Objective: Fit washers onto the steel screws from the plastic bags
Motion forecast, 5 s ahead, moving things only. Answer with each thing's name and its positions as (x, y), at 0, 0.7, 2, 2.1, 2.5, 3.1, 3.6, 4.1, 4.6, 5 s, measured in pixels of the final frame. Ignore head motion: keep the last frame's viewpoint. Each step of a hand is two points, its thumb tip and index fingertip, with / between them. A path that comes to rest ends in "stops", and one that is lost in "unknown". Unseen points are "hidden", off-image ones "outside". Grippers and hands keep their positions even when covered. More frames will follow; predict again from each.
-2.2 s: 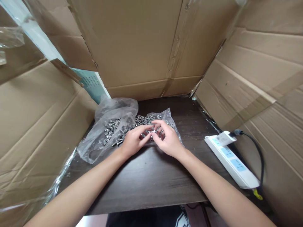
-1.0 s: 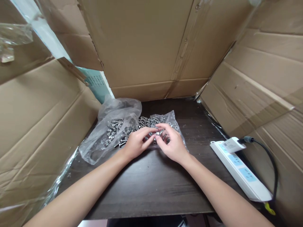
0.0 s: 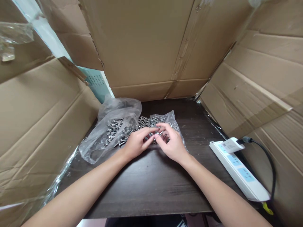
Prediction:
left hand: (155, 137)/(158, 132) (154, 136)/(157, 130) (154, 138)/(156, 127) (154, 137)/(156, 127) (155, 139)/(156, 128) (154, 137)/(156, 128) (154, 137)/(157, 129) (154, 138)/(156, 128) stops

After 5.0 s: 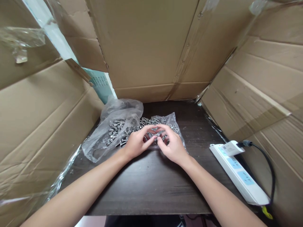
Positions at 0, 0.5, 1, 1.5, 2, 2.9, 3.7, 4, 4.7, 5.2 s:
left hand: (155, 138)/(156, 127) (155, 137)/(156, 129) (154, 137)/(157, 135) (155, 137)/(157, 135) (155, 137)/(156, 135) (155, 138)/(158, 135) stops
right hand: (159, 138)/(155, 127) (159, 138)/(156, 126) (159, 137)/(157, 126) (160, 134)/(158, 138) (159, 134)/(157, 136) (160, 138)/(155, 129) stops

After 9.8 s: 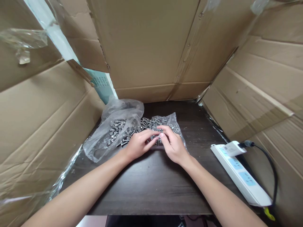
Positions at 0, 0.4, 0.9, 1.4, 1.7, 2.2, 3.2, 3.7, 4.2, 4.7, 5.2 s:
left hand: (157, 138)/(161, 135) (157, 138)/(161, 134) (157, 138)/(161, 135) (158, 139)/(161, 135) (157, 138)/(160, 135) (157, 139)/(159, 132) (156, 138)/(157, 136) (156, 139)/(158, 135) (156, 141)/(155, 139) (156, 141)/(158, 138) (156, 139)/(158, 137)

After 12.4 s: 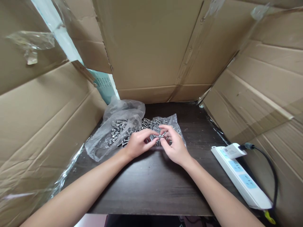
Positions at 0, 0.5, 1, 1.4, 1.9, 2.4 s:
right hand: (162, 138)/(158, 128) (163, 136)/(160, 126) (167, 133)/(164, 125) (166, 132)/(162, 127) (161, 135)/(160, 140) (161, 135)/(160, 141)

